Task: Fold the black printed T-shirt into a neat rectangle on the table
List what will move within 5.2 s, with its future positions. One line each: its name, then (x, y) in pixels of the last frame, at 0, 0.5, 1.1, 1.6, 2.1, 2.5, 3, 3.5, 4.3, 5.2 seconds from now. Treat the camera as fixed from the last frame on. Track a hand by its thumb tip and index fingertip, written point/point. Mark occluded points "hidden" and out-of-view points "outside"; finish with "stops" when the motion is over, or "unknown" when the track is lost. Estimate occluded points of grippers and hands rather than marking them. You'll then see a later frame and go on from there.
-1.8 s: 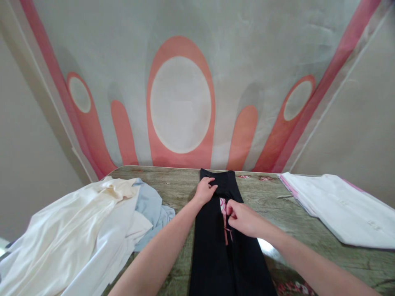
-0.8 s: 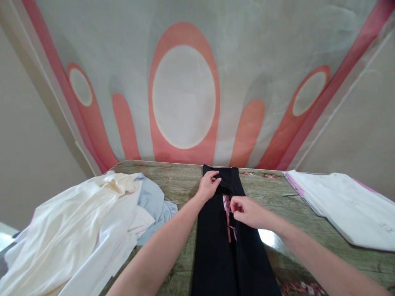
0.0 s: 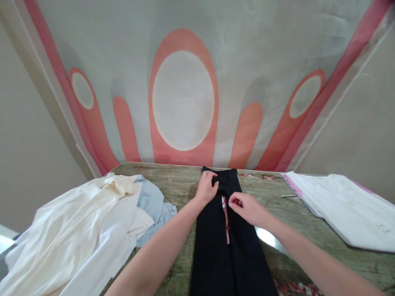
black printed T-shirt: (228, 234) (227, 233) (228, 234) (226, 232) (226, 232) (224, 232) (223, 232) (229, 241) (235, 252) (234, 250)
left hand: (217, 183)/(219, 177) (223, 195)/(224, 193) (221, 192)/(223, 193) (231, 198)/(233, 192) (236, 208)/(233, 191) (232, 224)/(230, 199) (209, 207)/(201, 183) (210, 243)/(216, 233) (221, 199)/(219, 198) (219, 186)/(223, 185)
right hand: (232, 204)/(230, 206) (235, 199)/(228, 192) (233, 199)/(227, 194) (234, 199)/(228, 195) (239, 204)/(237, 202) (247, 200)/(245, 198) (240, 200)/(245, 196) (246, 212)/(245, 205) (255, 185)/(254, 182) (250, 185)/(245, 179)

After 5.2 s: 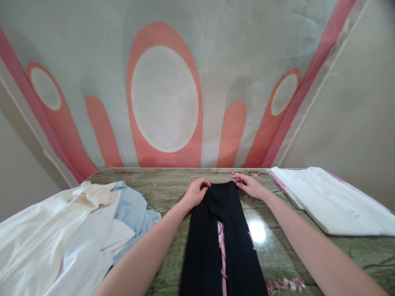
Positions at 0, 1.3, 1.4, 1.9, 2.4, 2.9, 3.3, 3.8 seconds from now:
black printed T-shirt: (223, 253) (221, 246) (222, 247) (222, 247) (222, 247) (223, 244) (223, 243) (232, 237)
left hand: (207, 188)/(211, 187) (203, 191)/(212, 189) (203, 191)/(213, 189) (208, 193)/(215, 189) (228, 208)/(226, 194) (221, 205)/(220, 191) (207, 192)/(203, 183) (203, 192)/(208, 185)
right hand: (238, 185)/(232, 178) (235, 181)/(230, 181) (234, 181)/(231, 182) (231, 182)/(234, 184) (235, 180)/(233, 181) (224, 192)/(220, 180) (220, 198)/(216, 185) (224, 197)/(224, 182)

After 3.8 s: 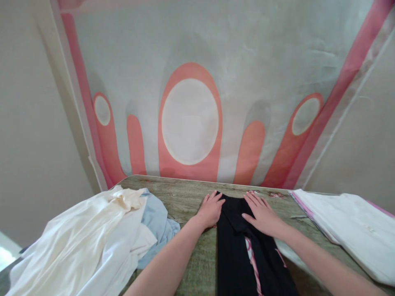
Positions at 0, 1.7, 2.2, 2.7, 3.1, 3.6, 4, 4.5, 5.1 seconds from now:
black printed T-shirt: (252, 261) (257, 258) (275, 233) (274, 235) (270, 231) (268, 232) (258, 227) stops
left hand: (221, 207)/(226, 199) (216, 198)/(222, 192) (203, 220)/(211, 208) (202, 221)/(209, 208) (205, 216)/(208, 209) (202, 224)/(203, 221) (195, 221)/(192, 222) (196, 202)/(200, 199) (196, 202)/(200, 200)

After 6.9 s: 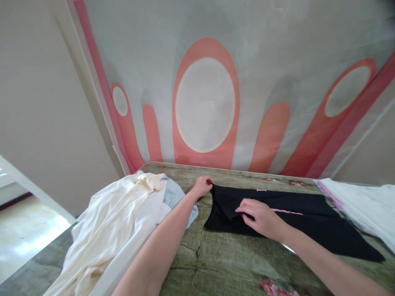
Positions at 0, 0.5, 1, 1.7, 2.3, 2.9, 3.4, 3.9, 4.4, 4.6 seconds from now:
right hand: (245, 215)/(237, 215) (246, 220)/(234, 221) (248, 224)/(232, 222) (258, 206)/(249, 203) (289, 209)/(281, 206) (290, 208)/(284, 206) (311, 199)/(312, 200) (322, 207)/(332, 211) (328, 197)/(332, 202) (328, 199)/(329, 200)

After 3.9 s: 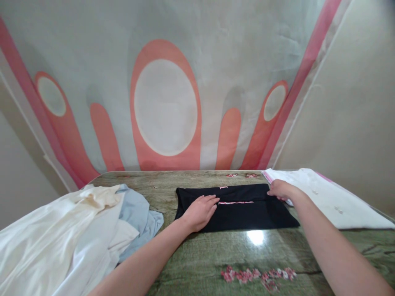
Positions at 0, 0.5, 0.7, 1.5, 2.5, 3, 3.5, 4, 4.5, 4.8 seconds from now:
black printed T-shirt: (233, 206) (232, 205) (232, 206) (232, 207) (232, 210) (234, 208) (231, 208) (230, 211) (229, 222) (214, 241)
left hand: (216, 207)/(221, 200) (214, 201)/(218, 198) (214, 202)/(219, 198) (212, 209)/(219, 204) (225, 228)/(224, 205) (210, 203)/(201, 190) (194, 200)/(191, 188) (204, 220)/(201, 199) (192, 196)/(197, 186) (191, 185)/(190, 173)
right hand: (267, 194)/(273, 195) (270, 185)/(272, 189) (270, 186)/(271, 187) (261, 189)/(261, 188) (229, 201)/(229, 203) (234, 194)/(232, 185) (240, 197)/(242, 189) (246, 199)/(250, 198) unknown

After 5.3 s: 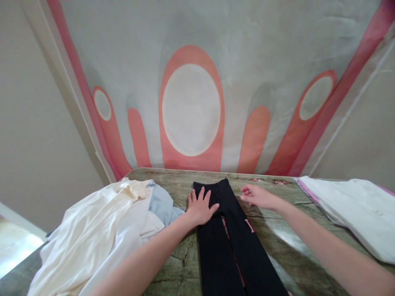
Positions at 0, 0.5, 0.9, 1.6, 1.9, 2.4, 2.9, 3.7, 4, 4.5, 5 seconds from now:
black printed T-shirt: (231, 243) (231, 244) (243, 241) (244, 247) (245, 247) (243, 247) (243, 247) (242, 244) (246, 245) (252, 248) (252, 249)
left hand: (218, 205)/(210, 191) (219, 201)/(213, 188) (228, 213)/(224, 198) (240, 211)/(244, 208) (238, 213)/(241, 210) (240, 215)/(239, 210) (234, 201)/(235, 200) (230, 186)/(226, 178) (227, 189)/(222, 180) (242, 203)/(238, 190) (235, 202)/(232, 189)
right hand: (242, 197)/(241, 194) (232, 192)/(236, 184) (256, 192)/(258, 185) (245, 215)/(244, 205) (245, 217)/(241, 210) (244, 218)/(237, 209) (249, 206)/(244, 198) (238, 196)/(239, 186) (241, 195)/(247, 183) (244, 193)/(250, 183) (244, 193)/(247, 183)

